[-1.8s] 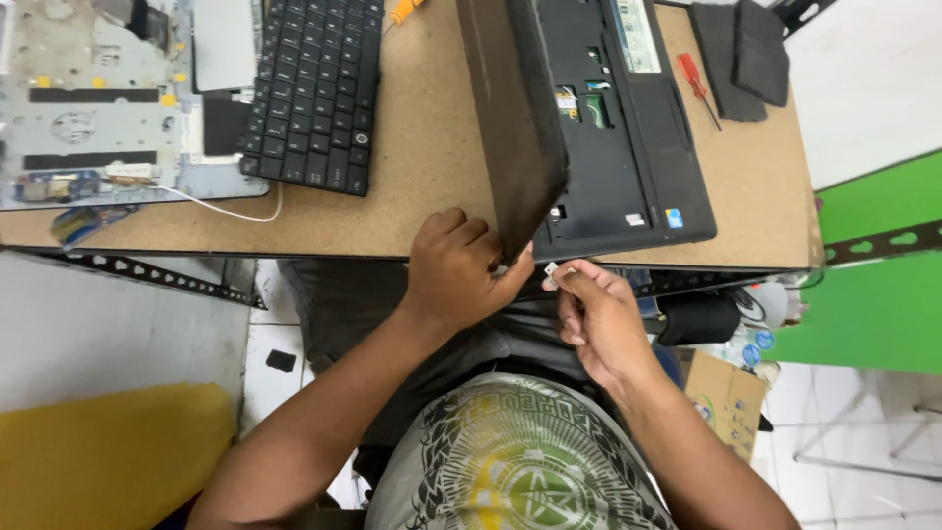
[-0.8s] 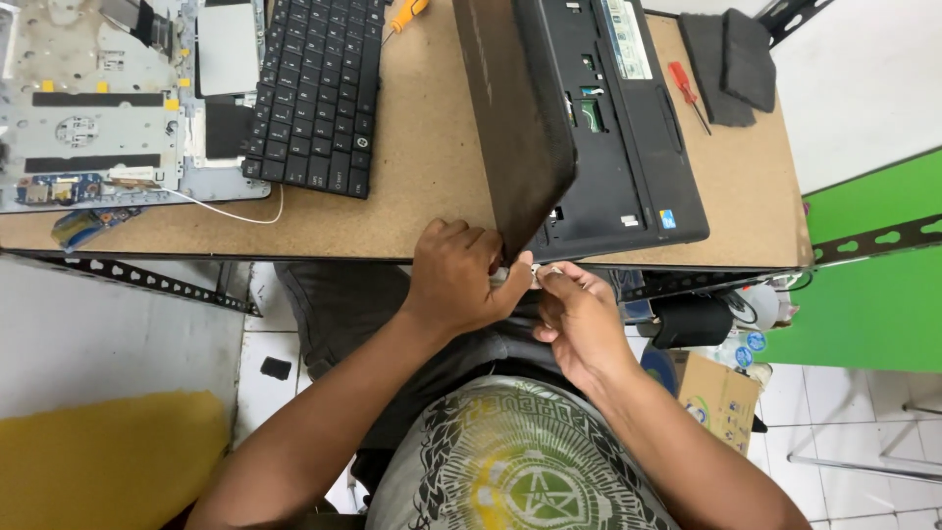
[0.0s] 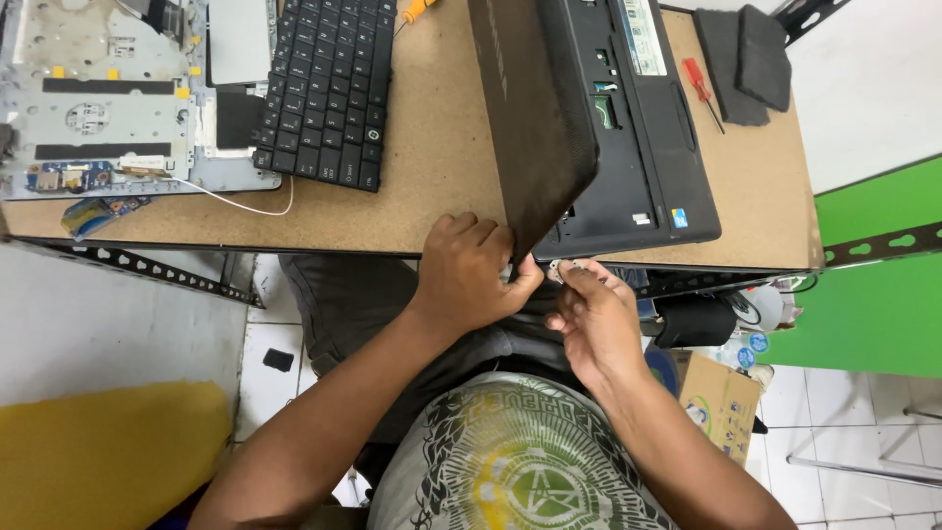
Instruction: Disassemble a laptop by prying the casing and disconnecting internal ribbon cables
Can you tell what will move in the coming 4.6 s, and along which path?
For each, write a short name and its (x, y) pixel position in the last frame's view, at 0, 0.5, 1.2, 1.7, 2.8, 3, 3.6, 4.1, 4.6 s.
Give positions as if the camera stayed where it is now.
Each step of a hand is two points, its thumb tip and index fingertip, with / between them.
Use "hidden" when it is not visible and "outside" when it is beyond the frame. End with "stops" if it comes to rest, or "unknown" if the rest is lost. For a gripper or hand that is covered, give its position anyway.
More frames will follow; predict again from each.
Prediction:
black laptop: (577, 115) (577, 117) (575, 119) (574, 116) (611, 108) (602, 98) (562, 109) (573, 108) (520, 111)
left hand: (525, 254)/(501, 262) (526, 255)/(502, 275) (529, 255)/(504, 273) (524, 255)/(500, 275) (632, 248)/(635, 200) (585, 152)/(588, 21) (383, 210)/(347, 139) (454, 208)/(432, 142) (552, 270)/(562, 222)

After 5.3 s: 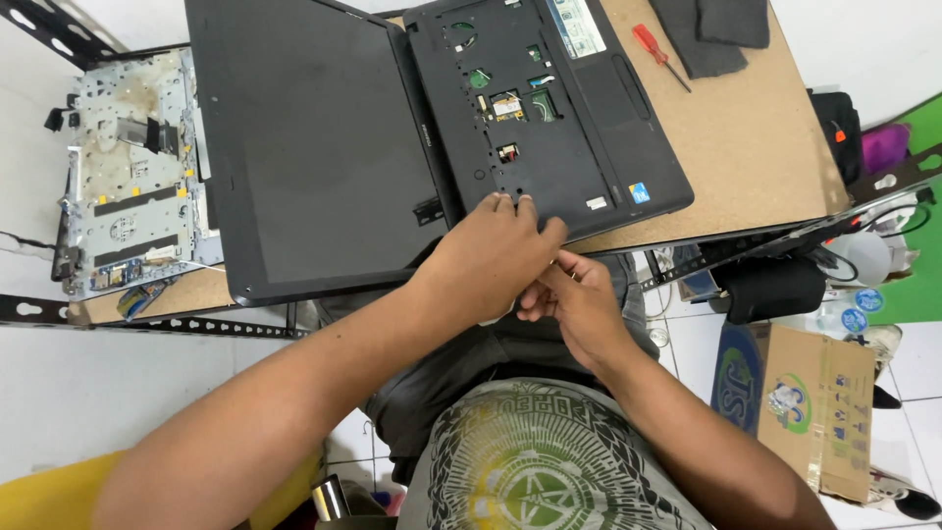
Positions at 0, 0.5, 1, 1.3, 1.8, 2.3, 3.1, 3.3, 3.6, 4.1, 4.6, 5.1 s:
black laptop: (436, 135) (442, 135) (449, 136) (450, 133) (447, 136) (442, 136) (456, 136) (459, 138) (462, 138) (456, 136) stops
small metal prying blade: hidden hidden hidden hidden (552, 261) (540, 263) (618, 242) (579, 259) (572, 263) (573, 261) (571, 268) hidden
left hand: (505, 276)/(538, 227) (515, 296)/(565, 234) (508, 267)/(568, 230) (510, 266)/(565, 230) (510, 268)/(542, 242) (518, 259)/(505, 253) (544, 257)/(542, 249) (531, 261)/(537, 255) (525, 264)/(558, 241) (520, 267)/(556, 242) stops
right hand: (527, 262)/(523, 267) (525, 272)/(519, 281) (525, 266)/(520, 277) (530, 259)/(524, 270) (543, 259)/(541, 267) (538, 260)/(533, 261) (615, 245)/(613, 244) (572, 263)/(566, 263) (543, 266)/(539, 267) (551, 262)/(548, 264) (540, 262)/(534, 268) (542, 259)/(537, 271)

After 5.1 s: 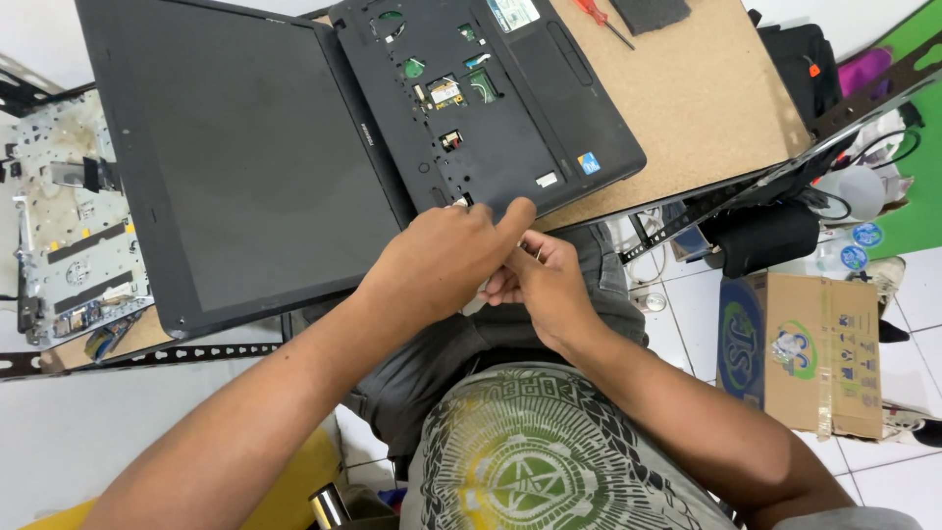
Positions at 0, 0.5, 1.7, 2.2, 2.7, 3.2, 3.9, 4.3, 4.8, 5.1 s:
black laptop: (377, 132) (375, 133) (382, 129) (378, 129) (378, 132) (371, 132) (354, 133) (360, 132) (361, 133) (358, 139)
small metal prying blade: hidden hidden (524, 250) (522, 247) (517, 239) (493, 247) (503, 245) (497, 261) (488, 258) (482, 256)
left hand: (471, 260)/(499, 231) (473, 267)/(502, 230) (474, 261)/(494, 236) (474, 258)/(494, 237) (468, 256)/(489, 234) (437, 270)/(453, 222) (456, 228)/(448, 242) (464, 256)/(455, 219) (452, 266)/(458, 206) (458, 260)/(447, 185)
right hand: (493, 244)/(490, 256) (489, 245)/(483, 255) (487, 248)/(481, 255) (488, 248)/(482, 252) (492, 248)/(489, 250) (486, 250)/(483, 253) (503, 242)/(499, 245) (494, 261)/(488, 262) (518, 254)/(502, 251) (475, 278)/(481, 260)

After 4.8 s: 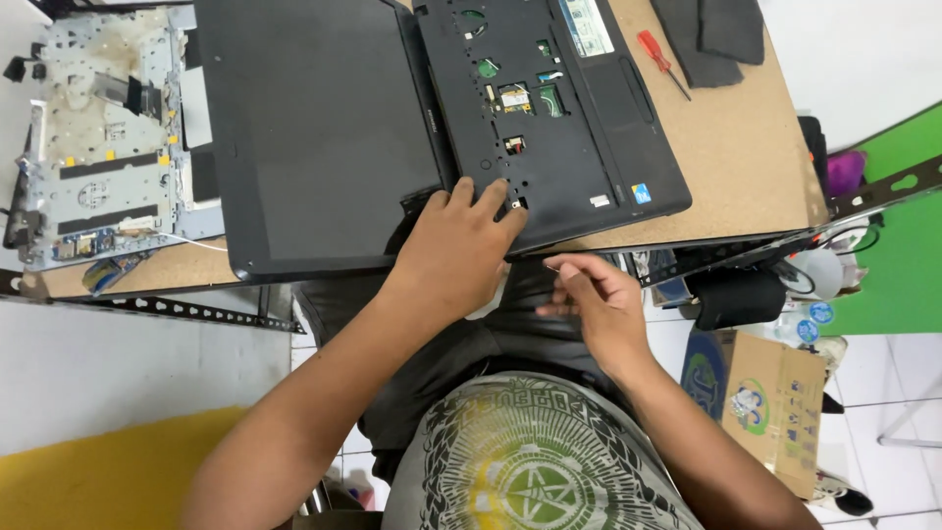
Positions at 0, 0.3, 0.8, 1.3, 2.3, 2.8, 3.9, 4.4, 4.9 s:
small metal prying blade: (540, 266) (539, 262) (524, 259) (521, 263) (517, 263) (520, 262) (539, 260) stops
left hand: (500, 268)/(518, 211) (503, 263)/(513, 189) (526, 259)/(510, 181) (518, 247)/(509, 181) (505, 235)/(508, 181) (509, 241)/(509, 182) (517, 243)/(506, 226) (517, 255)/(511, 229) (515, 270)/(513, 222)
right hand: (565, 268)/(548, 262) (527, 282)/(538, 266) (523, 276)/(522, 266) (519, 278)/(516, 272) (514, 280)/(514, 274) (516, 277)/(515, 270) (537, 263)/(535, 266) (538, 272)/(539, 262) (519, 275)/(527, 257)

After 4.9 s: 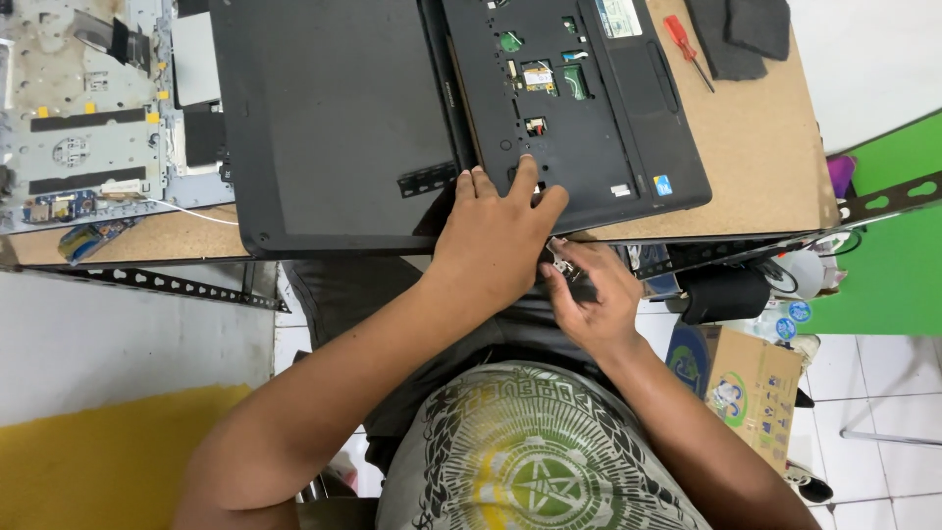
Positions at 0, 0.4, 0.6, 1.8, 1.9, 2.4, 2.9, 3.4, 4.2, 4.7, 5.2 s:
black laptop: (461, 100) (462, 100) (462, 100) (457, 102) (459, 103) (459, 102) (463, 99) (474, 98) stops
small metal prying blade: (558, 252) (563, 244) (566, 244) (557, 243) (567, 234) (542, 252) (539, 251) (546, 254) (553, 256) (552, 257) hidden
left hand: (534, 257)/(537, 206) (530, 244)/(543, 205) (532, 243)/(542, 203) (530, 240)/(540, 211) (534, 245)/(539, 212) (487, 236)/(516, 177) (504, 248)/(505, 226) (502, 238)/(515, 219) (513, 238)/(500, 235) (514, 254)/(512, 237) (516, 260)/(566, 227)
right hand: (543, 262)/(553, 244) (547, 261)/(551, 252) (550, 258)/(555, 253) (549, 257)/(551, 253) (554, 250)/(557, 246) (538, 274)/(536, 257) stops

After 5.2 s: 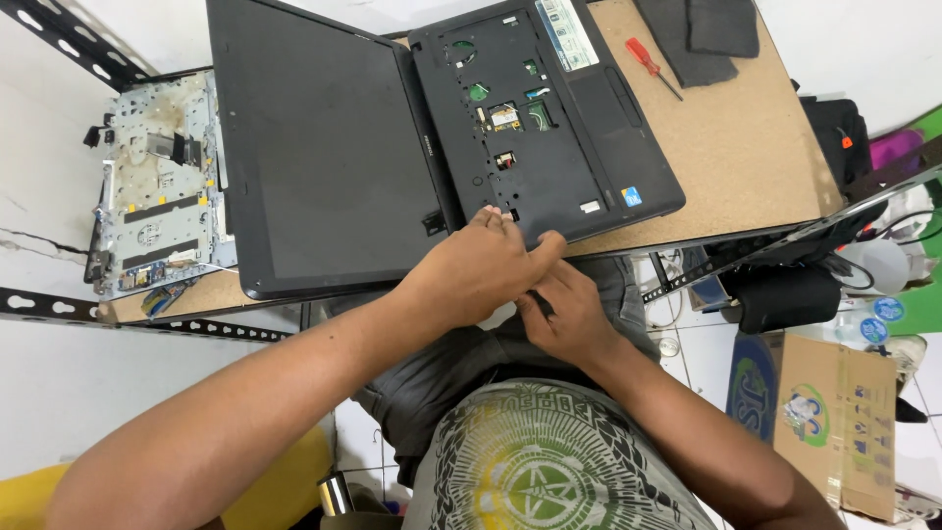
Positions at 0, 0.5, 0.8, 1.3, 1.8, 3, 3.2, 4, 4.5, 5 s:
right hand: (512, 286)/(505, 279) (511, 287)/(511, 282) (505, 286)/(512, 283) (501, 285)/(507, 284) (500, 280)/(503, 284) (507, 276)/(507, 275) (516, 280)/(535, 268) (515, 284)/(500, 282) (512, 281)/(498, 286) (526, 266)/(519, 278)

